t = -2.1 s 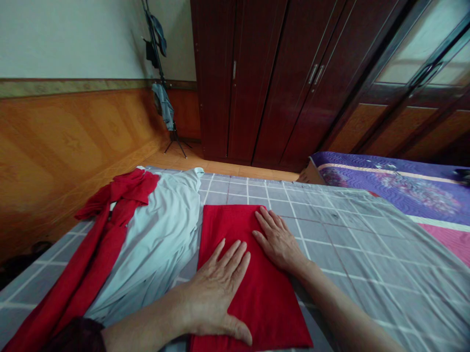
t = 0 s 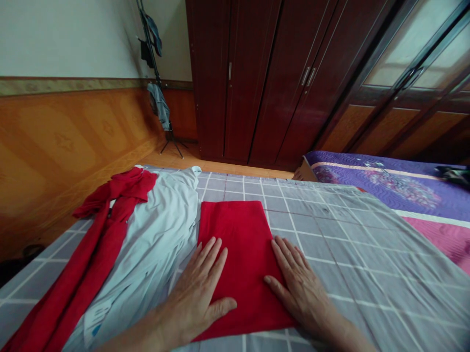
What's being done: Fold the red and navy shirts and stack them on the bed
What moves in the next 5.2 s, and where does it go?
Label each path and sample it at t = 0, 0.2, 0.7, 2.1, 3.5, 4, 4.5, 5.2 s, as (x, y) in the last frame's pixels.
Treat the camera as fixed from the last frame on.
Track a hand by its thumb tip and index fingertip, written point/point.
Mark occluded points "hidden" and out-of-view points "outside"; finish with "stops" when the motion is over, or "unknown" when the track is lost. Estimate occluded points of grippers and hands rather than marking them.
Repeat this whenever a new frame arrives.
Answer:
folded plain red shirt: (238, 262) (238, 262) (238, 262) (239, 272) outside (455, 299) stops
left hand: (232, 303)/(229, 252) (226, 281)/(223, 239) (225, 282)/(217, 237) (215, 212)/(212, 201) (216, 220)/(214, 210) (216, 219)/(217, 212) (180, 191)/(182, 185) (212, 201)/(213, 209)
right hand: (267, 278)/(271, 244) (258, 269)/(259, 239) (224, 236)/(223, 215) (265, 264)/(261, 258) (468, 298)/(450, 289) unknown

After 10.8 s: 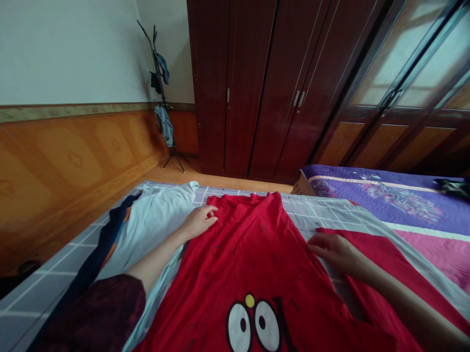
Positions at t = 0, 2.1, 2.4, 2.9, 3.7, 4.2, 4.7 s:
red shirt with cartoon eyes: (250, 279) (244, 259) (244, 259) (244, 258) (247, 257) (264, 249) (254, 259)
left hand: (215, 217)/(218, 210) (197, 190)/(195, 192) (197, 190)/(196, 192) (197, 190)/(196, 192) (197, 192)/(196, 190) (204, 179)/(202, 177) (202, 191)/(200, 191)
right hand: (309, 245)/(308, 250) (278, 208)/(271, 198) (276, 206)/(274, 203) (277, 208)/(278, 209) (300, 204)/(298, 206) (325, 177)/(322, 175) (303, 199)/(303, 199)

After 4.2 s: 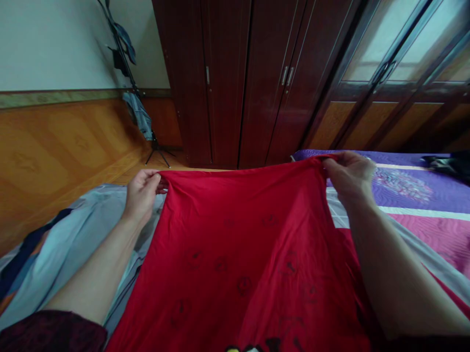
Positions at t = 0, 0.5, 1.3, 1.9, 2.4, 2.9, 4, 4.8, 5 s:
left hand: (161, 178)/(159, 176) (169, 192)/(167, 192) (177, 198)/(173, 191) (169, 197)/(172, 195) (175, 201)/(181, 194) (172, 199)/(176, 192) (174, 199)/(175, 193) (173, 199)/(180, 195) (173, 201)/(181, 197)
right hand: (319, 164)/(316, 161) (294, 191)/(294, 191) (284, 197)/(292, 204) (288, 197)/(289, 201) (277, 201)/(270, 202) (297, 190)/(294, 187) (268, 197)/(272, 195) (283, 194)/(278, 191) (277, 197)/(273, 196)

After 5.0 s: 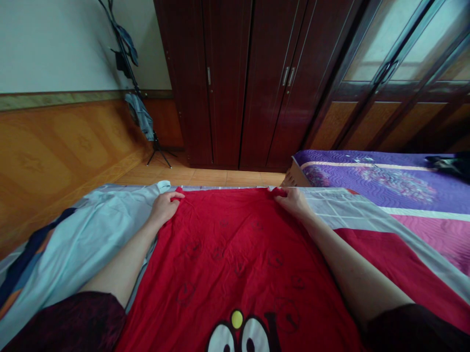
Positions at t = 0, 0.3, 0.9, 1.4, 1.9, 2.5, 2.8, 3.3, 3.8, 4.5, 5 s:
left hand: (175, 201)/(183, 197) (174, 200)/(179, 191) (178, 200)/(178, 191) (223, 226)/(225, 208) (202, 210)/(197, 195) (224, 226)/(226, 209) (223, 226)/(220, 205) (219, 223)/(215, 201) (216, 221)/(211, 200) (174, 248)/(175, 228) (152, 268)/(144, 271)
right hand: (278, 197)/(275, 197) (285, 190)/(278, 185) (288, 192)/(281, 185) (233, 222)/(232, 204) (269, 197)/(275, 189) (229, 223)/(226, 206) (237, 213)/(235, 201) (220, 212)/(223, 199) (258, 234)/(262, 216) (263, 250)/(266, 228) (266, 251)/(267, 230)

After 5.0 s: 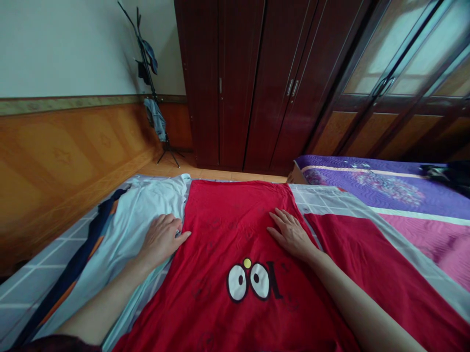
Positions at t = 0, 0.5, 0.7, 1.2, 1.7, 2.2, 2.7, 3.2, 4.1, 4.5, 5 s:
left hand: (187, 231)/(180, 234) (185, 235)/(189, 229) (183, 236)/(181, 241) (202, 246)/(207, 229) stops
right hand: (269, 227)/(269, 213) (269, 227)/(269, 214) (271, 226)/(274, 212) (297, 218)/(297, 218) (299, 223)/(305, 227) (306, 224)/(309, 225) (259, 235)/(259, 224) (277, 234)/(276, 235) (235, 214)/(240, 201) (252, 205)/(257, 196) (260, 194)/(266, 187)

